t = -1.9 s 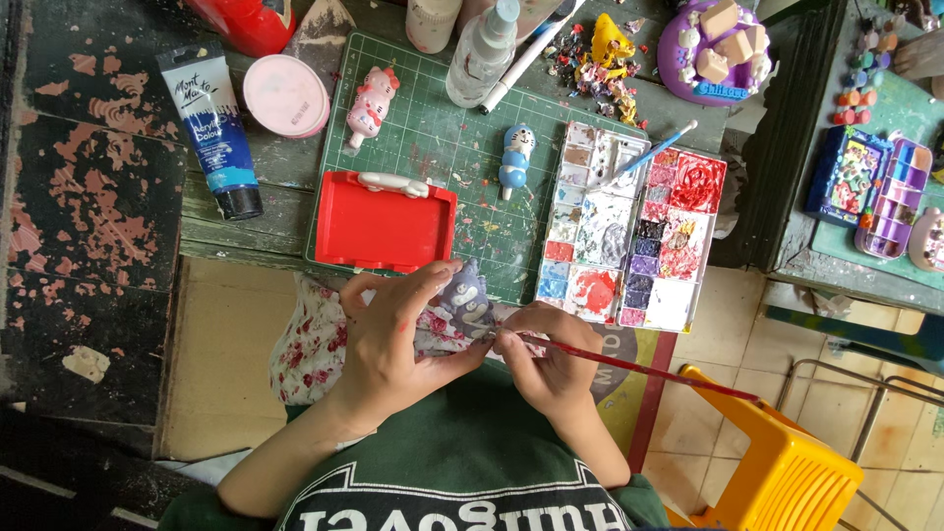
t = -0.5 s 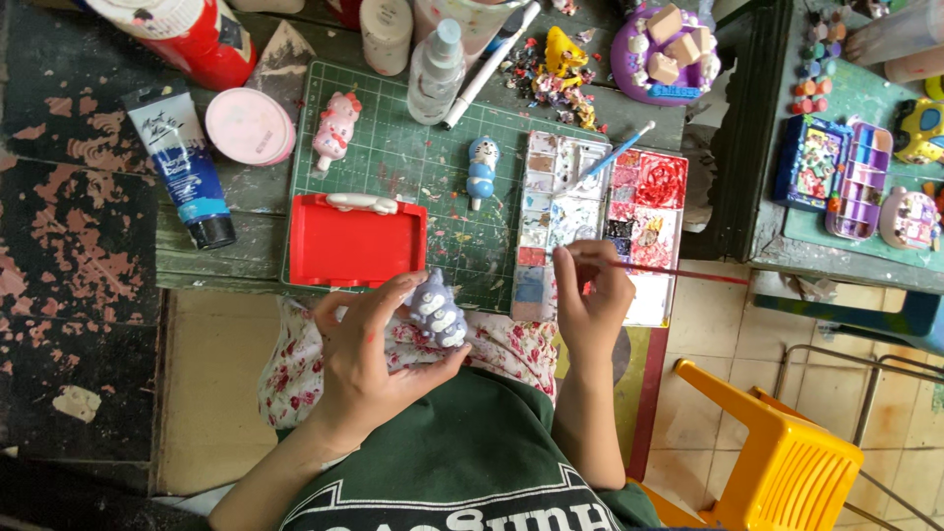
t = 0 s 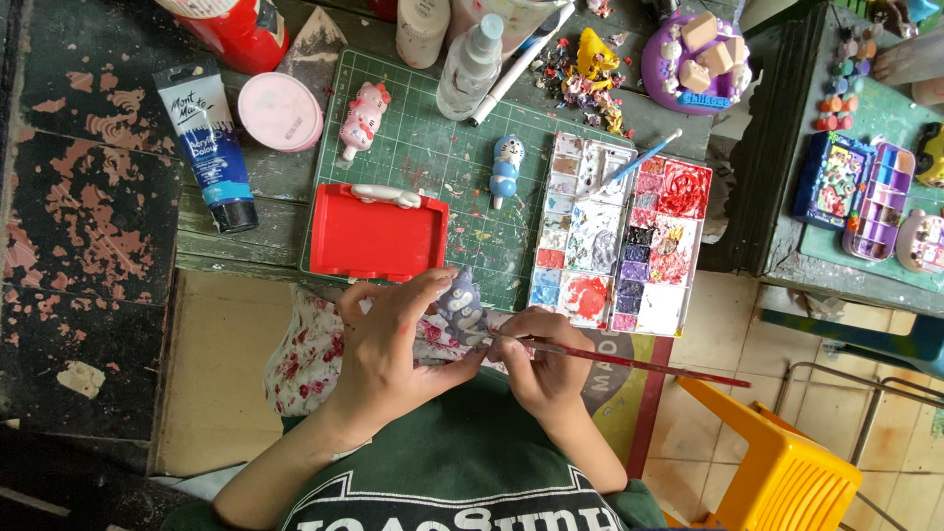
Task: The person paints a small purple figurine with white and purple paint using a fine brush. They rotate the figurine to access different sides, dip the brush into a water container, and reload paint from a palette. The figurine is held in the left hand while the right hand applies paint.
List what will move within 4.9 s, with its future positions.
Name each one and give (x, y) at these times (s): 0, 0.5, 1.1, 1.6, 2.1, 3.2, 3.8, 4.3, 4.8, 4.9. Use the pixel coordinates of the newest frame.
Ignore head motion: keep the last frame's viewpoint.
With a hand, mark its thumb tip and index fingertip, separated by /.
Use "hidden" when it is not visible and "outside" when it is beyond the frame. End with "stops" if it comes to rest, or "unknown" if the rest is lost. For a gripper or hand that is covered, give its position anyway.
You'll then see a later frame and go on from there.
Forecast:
red-handled fine paintbrush: (622, 361) (615, 359) (661, 331) (618, 328) (607, 319) (590, 295) (590, 292) (597, 313) (596, 309) (591, 308)
right hand: (505, 332)/(515, 329) (498, 327)/(508, 324) (561, 309)/(564, 311) (533, 321)/(537, 318) (512, 314)/(518, 312) (508, 308)/(511, 307) (514, 301)/(514, 302) (514, 316)/(519, 315) (517, 311)/(520, 310) (509, 316)/(514, 313)

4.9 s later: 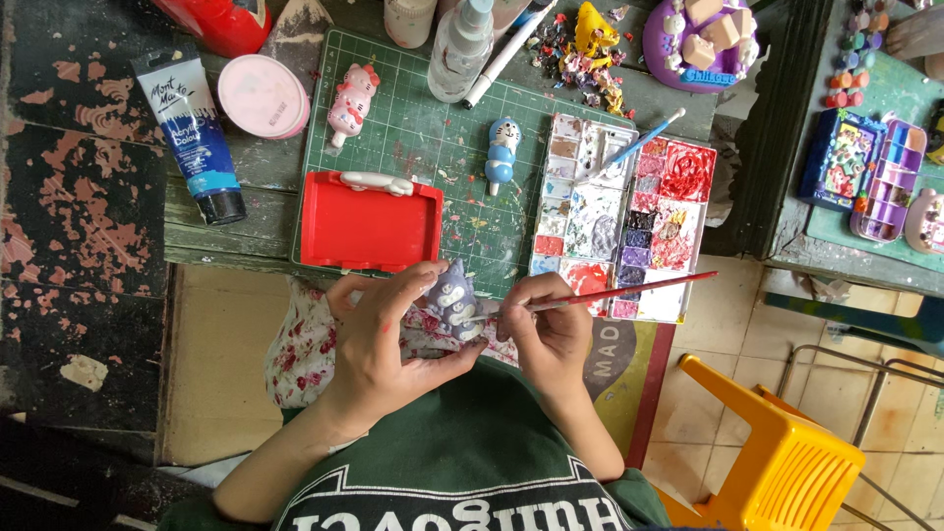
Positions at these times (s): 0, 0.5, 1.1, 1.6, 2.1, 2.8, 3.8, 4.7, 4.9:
small purple figurine: (456, 301) (454, 303) (450, 300) (426, 286) (439, 292) (441, 297) (437, 296) (437, 304) (439, 305)
red-handled fine paintbrush: (596, 295) (599, 285) (661, 290) (610, 327) (584, 333) (588, 339) (606, 335) (595, 325) (595, 325)
left hand: (480, 339)/(423, 277) (481, 337)/(423, 279) (477, 337)/(419, 274) (452, 322)/(393, 261) (462, 331)/(404, 267) (467, 332)/(408, 273) (463, 332)/(403, 277) stops
right hand: (512, 303)/(517, 301) (523, 291)/(524, 291) (590, 277)/(589, 281) (530, 321)/(535, 320) (494, 327)/(504, 322) (495, 325)/(508, 324) (512, 318)/(523, 316) (506, 322)/(516, 318) (505, 320)/(515, 316)

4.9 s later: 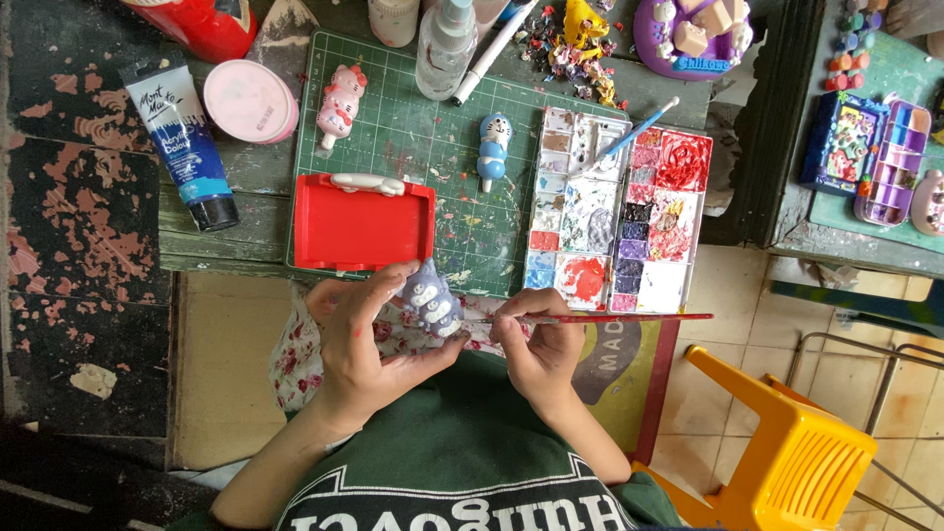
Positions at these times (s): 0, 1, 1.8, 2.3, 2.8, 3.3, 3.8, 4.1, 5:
small purple figurine: (432, 301) (430, 301) (419, 288) (408, 258) (421, 287) (423, 298) (424, 302) stops
red-handled fine paintbrush: (593, 319) (595, 324) (680, 324) (662, 317) (589, 303) (597, 314) stops
left hand: (461, 331)/(396, 278) (459, 330)/(392, 280) (451, 316)/(380, 272) (439, 295)/(370, 228) (447, 330)/(387, 248) (455, 345)/(400, 253) (451, 347)/(405, 257) stops
right hand: (502, 316)/(512, 311) (502, 317)/(513, 315) (609, 290)/(609, 293) (591, 293)/(595, 292) (514, 310)/(513, 305) (500, 321)/(501, 317) stops

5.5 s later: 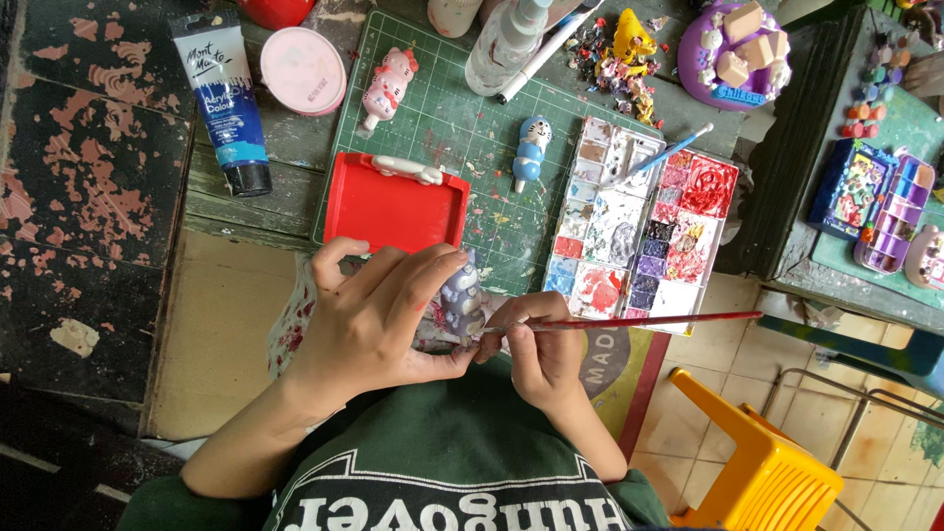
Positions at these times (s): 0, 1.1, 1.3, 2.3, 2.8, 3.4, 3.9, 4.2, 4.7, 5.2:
small purple figurine: (460, 296) (454, 283) (447, 276) (417, 231) (426, 267) (446, 257) (459, 260) (475, 257) (472, 262) (460, 272)
red-handled fine paintbrush: (622, 322) (668, 312) (686, 328) (630, 320) (623, 299) (549, 349) (543, 332) (552, 343) (566, 341) (546, 345)
left hand: (480, 341)/(452, 252) (472, 317)/(426, 252) (468, 312)/(412, 252) (445, 271)/(365, 210) (466, 306)/(369, 212) (479, 295)/(405, 231) (478, 292)/(432, 238) (480, 320)/(430, 242) (433, 291)/(430, 214) (430, 290)/(444, 235)
right hand: (517, 324)/(517, 319) (598, 299)/(593, 294) (614, 298)/(614, 296) (580, 277)/(574, 265) (575, 275)/(569, 270) (496, 303)/(509, 295) (479, 297)/(508, 281) (497, 288)/(530, 281) (508, 295)/(546, 286) (488, 303)/(522, 292)

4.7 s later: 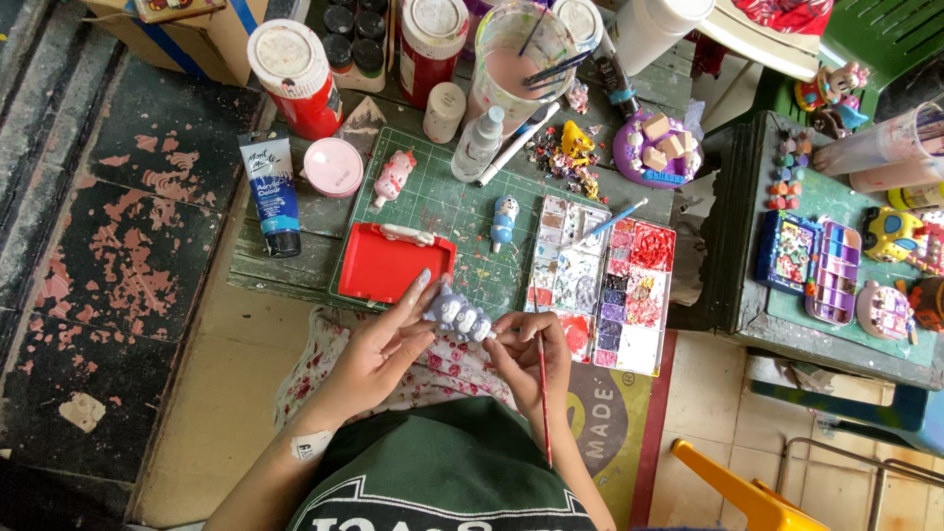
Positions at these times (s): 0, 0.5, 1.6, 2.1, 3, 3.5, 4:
small purple figurine: (459, 314) (449, 324) (398, 294) (380, 274) (383, 290) (377, 293) (375, 293)
red-handled fine paintbrush: (543, 383) (527, 389) (701, 212) (642, 148) (550, 48) outside (556, 2)
left hand: (425, 338)/(424, 274) (423, 339)/(435, 292) (386, 306)/(389, 263) (363, 288)/(367, 243) (364, 304)/(365, 263) (359, 306)/(360, 264) (355, 306)/(355, 264)
right hand: (491, 344)/(523, 335) (474, 353)/(504, 342) (658, 170)/(615, 169) (521, 45)/(535, 61) (521, 76)/(528, 64) (545, 11)/(572, 4) (518, 38)/outside

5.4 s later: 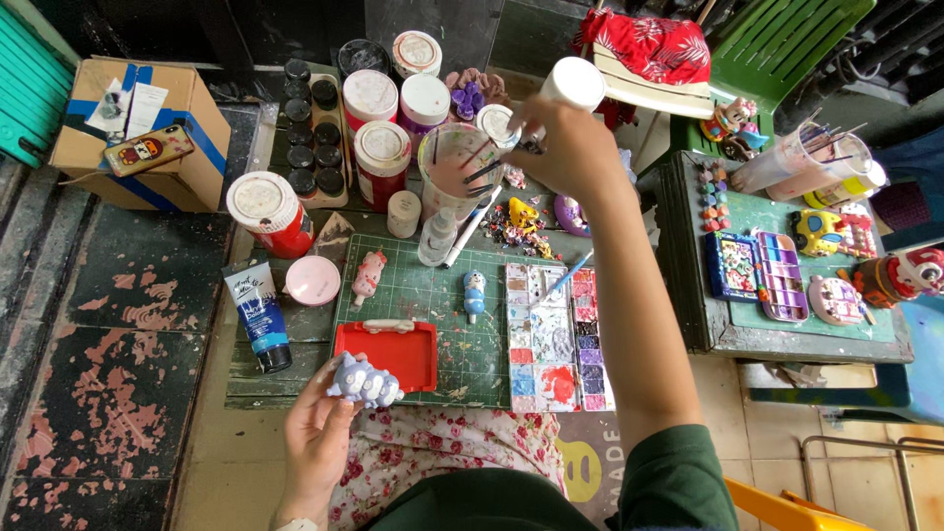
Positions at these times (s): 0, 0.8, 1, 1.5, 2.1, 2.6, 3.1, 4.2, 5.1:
red-handled fine paintbrush: (499, 137) (502, 117) (491, 149) (484, 150) stops
thin blue-handled detail paintbrush: (435, 146) (435, 146) (435, 146) (447, 143) (459, 140) (508, 106) hidden (486, 108) hidden
right hand: (510, 159)/(522, 125) (558, 55)/(567, 54) (513, 133)/(510, 126) (487, 179)/(494, 164) (480, 112)/(484, 99) (545, 71)/(557, 63) (450, 182)/(442, 169) (521, 65)/(540, 60) (660, 324)/(640, 324)

